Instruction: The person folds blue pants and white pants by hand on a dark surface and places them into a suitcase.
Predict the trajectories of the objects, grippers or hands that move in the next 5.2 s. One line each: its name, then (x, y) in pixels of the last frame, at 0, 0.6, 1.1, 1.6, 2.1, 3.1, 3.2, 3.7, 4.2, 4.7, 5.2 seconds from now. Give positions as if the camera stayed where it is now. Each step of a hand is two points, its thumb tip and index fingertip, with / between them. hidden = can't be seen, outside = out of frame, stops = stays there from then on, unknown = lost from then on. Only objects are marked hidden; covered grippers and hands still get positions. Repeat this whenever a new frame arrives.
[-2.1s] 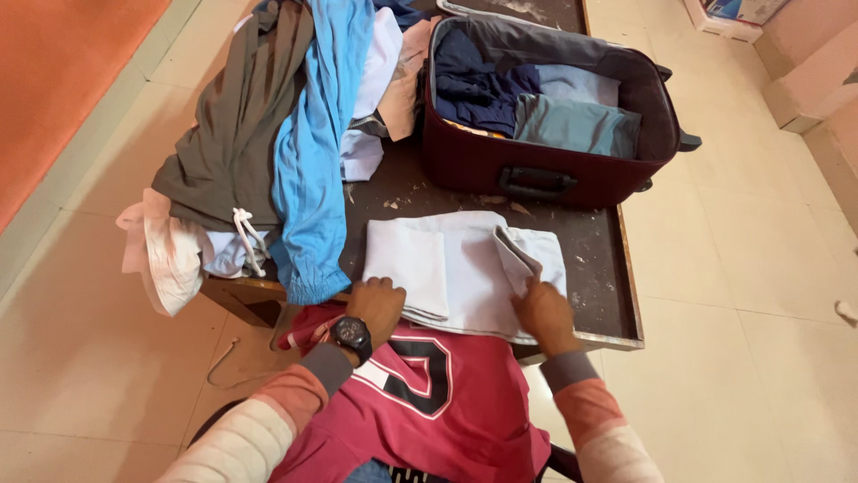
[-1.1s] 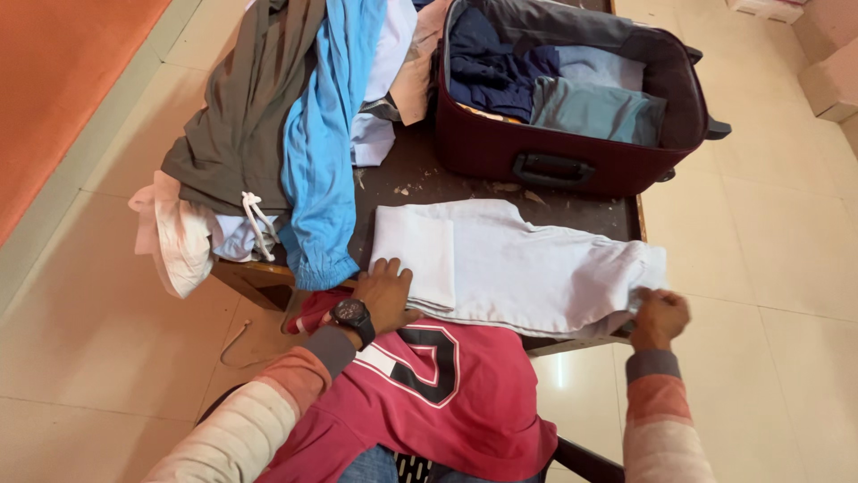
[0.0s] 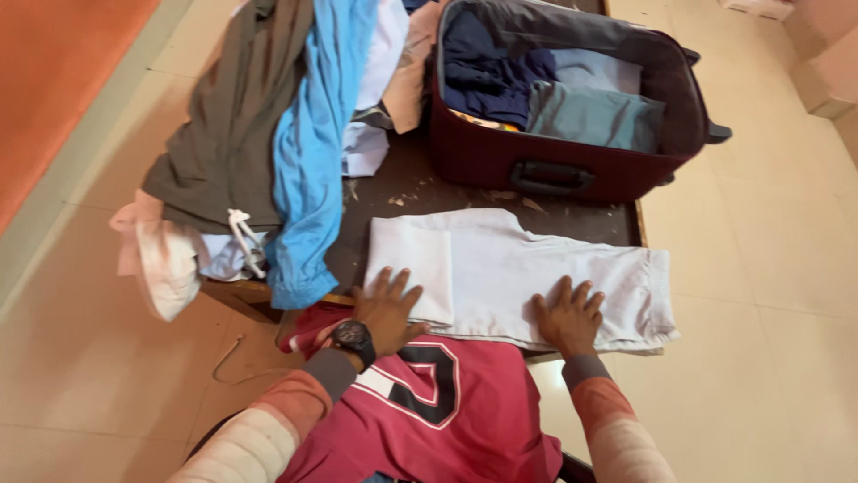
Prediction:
white pants: (507, 276) (474, 278) (463, 275) (466, 275) (465, 281) (468, 273) (472, 279) (479, 267) stops
left hand: (425, 328)/(419, 285) (367, 291)/(376, 276) (389, 319)/(396, 278) (389, 317)/(397, 279) (390, 321)/(398, 281) (397, 329)/(406, 279) (401, 328)/(406, 278) (419, 320)/(409, 279) (378, 287)/(365, 266) (399, 309)/(393, 294) (382, 271)/(380, 266)
right hand: (536, 299)/(570, 278) (531, 306)/(545, 286) (605, 308)/(622, 286) (624, 318)/(635, 300) (521, 286)/(542, 258) (527, 284)/(549, 255) (530, 285)/(557, 268) (526, 274)/(556, 249) (528, 271)/(555, 241) (502, 333)/(515, 314) (469, 344)/(480, 307)

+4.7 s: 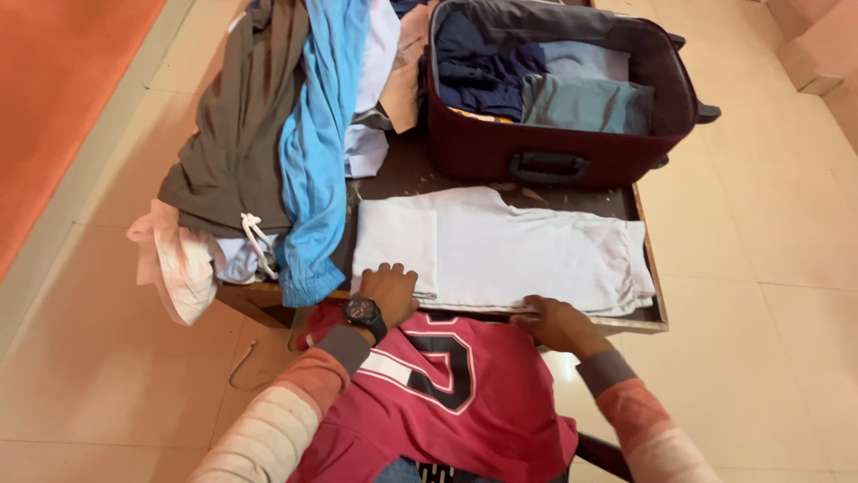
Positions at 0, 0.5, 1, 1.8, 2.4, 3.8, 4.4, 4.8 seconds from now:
white pants: (493, 255) (491, 258) (492, 255) (487, 257) (463, 253) (425, 254) stops
left hand: (415, 303)/(407, 288) (397, 266)/(394, 261) (436, 311)/(426, 297) (339, 224)/(336, 225) (399, 267)/(390, 244) (381, 302)/(381, 262) (371, 300)/(368, 288) (367, 272)/(366, 274)
right hand: (515, 320)/(527, 302) (484, 332)/(492, 297) (485, 335)/(491, 299) (494, 308)/(503, 276) (492, 309)/(501, 275) (487, 312)/(500, 279) (609, 286)/(649, 277) (634, 289)/(644, 292)

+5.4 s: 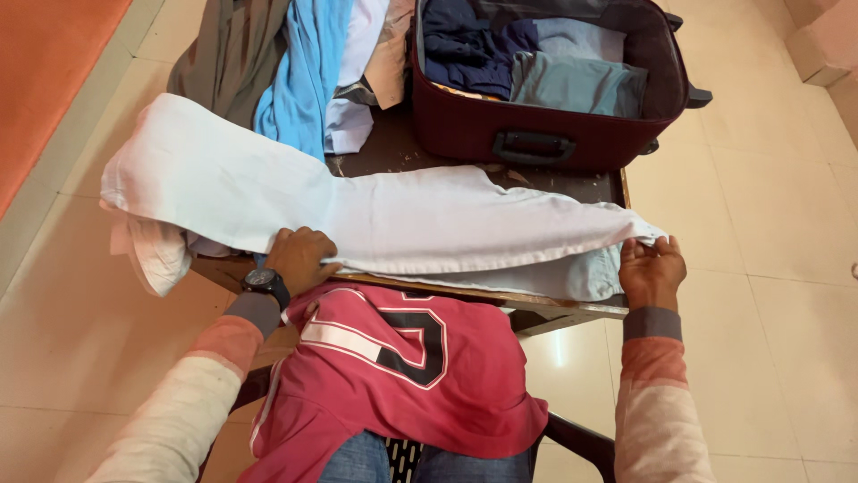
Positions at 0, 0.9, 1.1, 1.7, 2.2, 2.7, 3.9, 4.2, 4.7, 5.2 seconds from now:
white pants: (402, 221) (424, 179) (457, 180) (439, 193) (439, 195) (438, 204) (445, 199) (458, 215) (429, 250) (436, 255)
left hand: (337, 264)/(330, 260) (278, 55)/(274, 54) outside (262, 83)/(264, 67) (250, 76)/(245, 67) (382, 249)/(380, 216) (329, 253)/(336, 256) (333, 243)/(322, 247) (347, 261)/(332, 259) (381, 273)/(388, 257)
right hand: (667, 243)/(664, 236) (693, 152)/(702, 148) (667, 90)/(690, 82) (615, 109)/(631, 134) (616, 110)/(626, 130) (597, 195)/(635, 174) (621, 253)/(621, 248) (623, 282)/(626, 297) (620, 299)/(627, 318) (578, 274)/(594, 263)

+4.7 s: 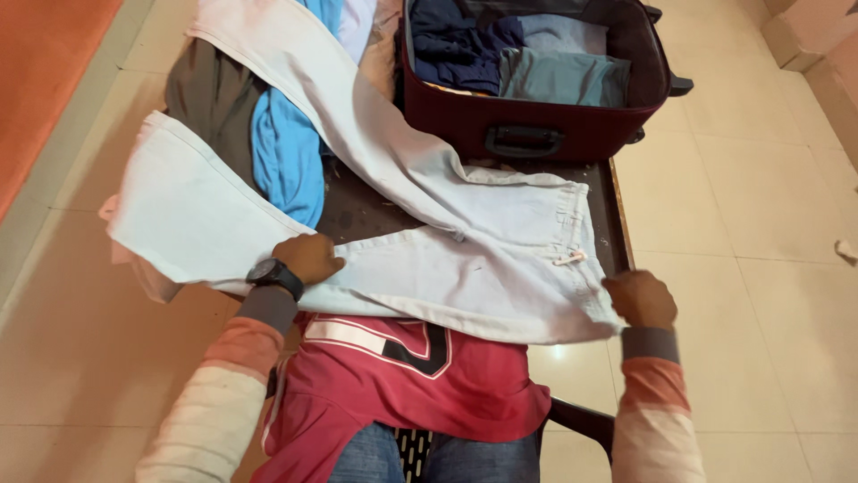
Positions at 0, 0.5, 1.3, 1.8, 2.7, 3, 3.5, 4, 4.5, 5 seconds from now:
white pants: (422, 248) (430, 253) (442, 242) (445, 238) (438, 248) (433, 246) (439, 240) (423, 249) (419, 248) (417, 242)
left hand: (344, 265)/(328, 263) (377, 274)/(383, 258) (386, 209)/(393, 187) (372, 199)/(364, 185) (338, 188)/(333, 193) (320, 129)/(304, 130) (219, 81)/(215, 76) (119, 109)/(66, 102) (386, 324)/(387, 300) (266, 249)/(263, 240)
right hand: (609, 283)/(617, 301) (567, 262)/(583, 250) (522, 260)/(544, 233) (525, 256)/(549, 228) (547, 255)/(585, 239) (546, 253)/(584, 235) (543, 255)/(581, 237) (544, 256)/(581, 238) (530, 260)/(537, 245) (479, 331)/(474, 291)

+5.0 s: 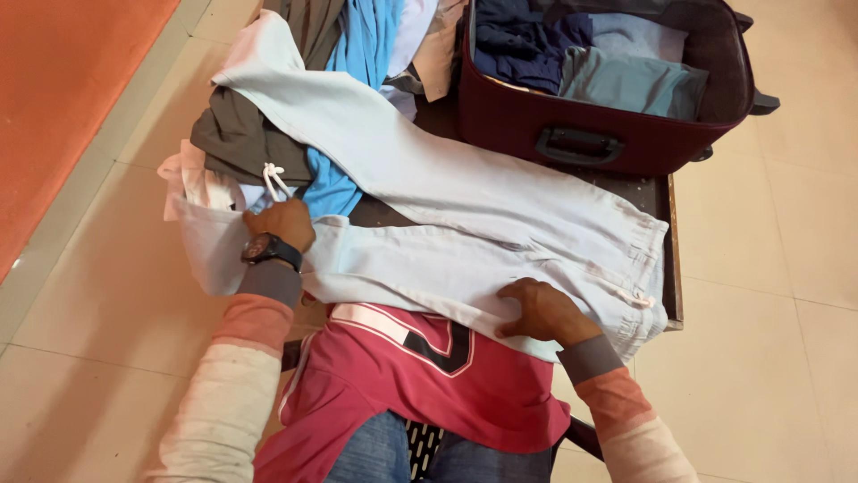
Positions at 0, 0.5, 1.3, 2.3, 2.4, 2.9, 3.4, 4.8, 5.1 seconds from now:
white pants: (449, 235) (454, 236) (460, 228) (445, 218) (446, 217) (443, 215) (441, 226) (449, 210) (453, 210)
left hand: (299, 222)/(298, 213) (295, 224)/(294, 221) (338, 187)/(314, 150) (196, 135)/(217, 123) (196, 145)/(215, 141) (386, 212)/(390, 208) (367, 275)/(373, 242) (454, 238)/(438, 185) (454, 230)/(439, 180)
right hand: (500, 335)/(500, 293) (500, 321)/(507, 285) (503, 344)/(498, 285) (499, 335)/(502, 285) (497, 336)/(500, 285) (471, 324)/(464, 311) (508, 296)/(521, 262) (545, 247)/(567, 236) (561, 233)/(597, 217)

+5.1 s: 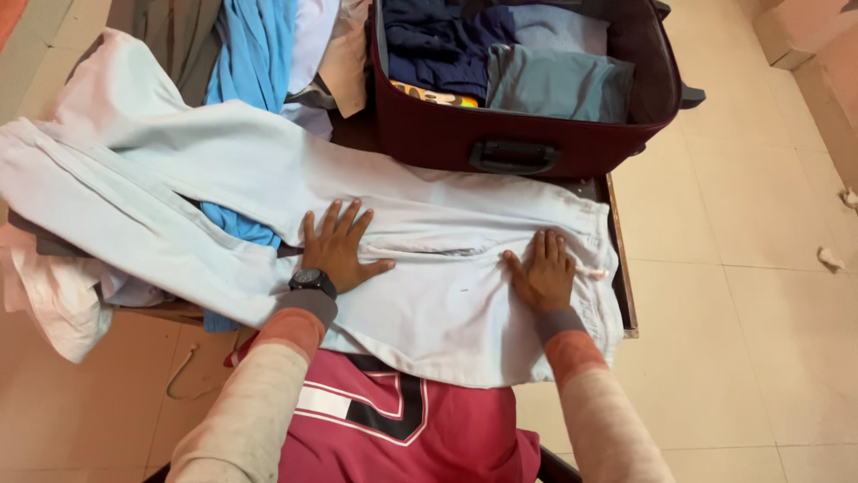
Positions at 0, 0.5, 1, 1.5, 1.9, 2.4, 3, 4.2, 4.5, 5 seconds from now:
white pants: (389, 239) (384, 231) (378, 221) (386, 222) (358, 242) (342, 250) (345, 251) (341, 254) (342, 260) (362, 244)
left hand: (391, 264)/(368, 208) (393, 250)/(365, 197) (384, 277)/(366, 189) (387, 276)/(365, 192) (341, 318)/(329, 260) (160, 234)/(68, 221) (130, 219)/(84, 225) (51, 222)/(9, 207) (118, 216)/outside (312, 319)/(315, 288)
right hand: (508, 251)/(544, 228) (505, 241)/(540, 211) (507, 227)/(535, 195) (457, 257)/(473, 215) (462, 257)/(489, 220) (427, 351)/(426, 328) (438, 343)/(439, 339) (438, 367)/(442, 364) (428, 345)/(438, 341) (536, 297)/(567, 269)

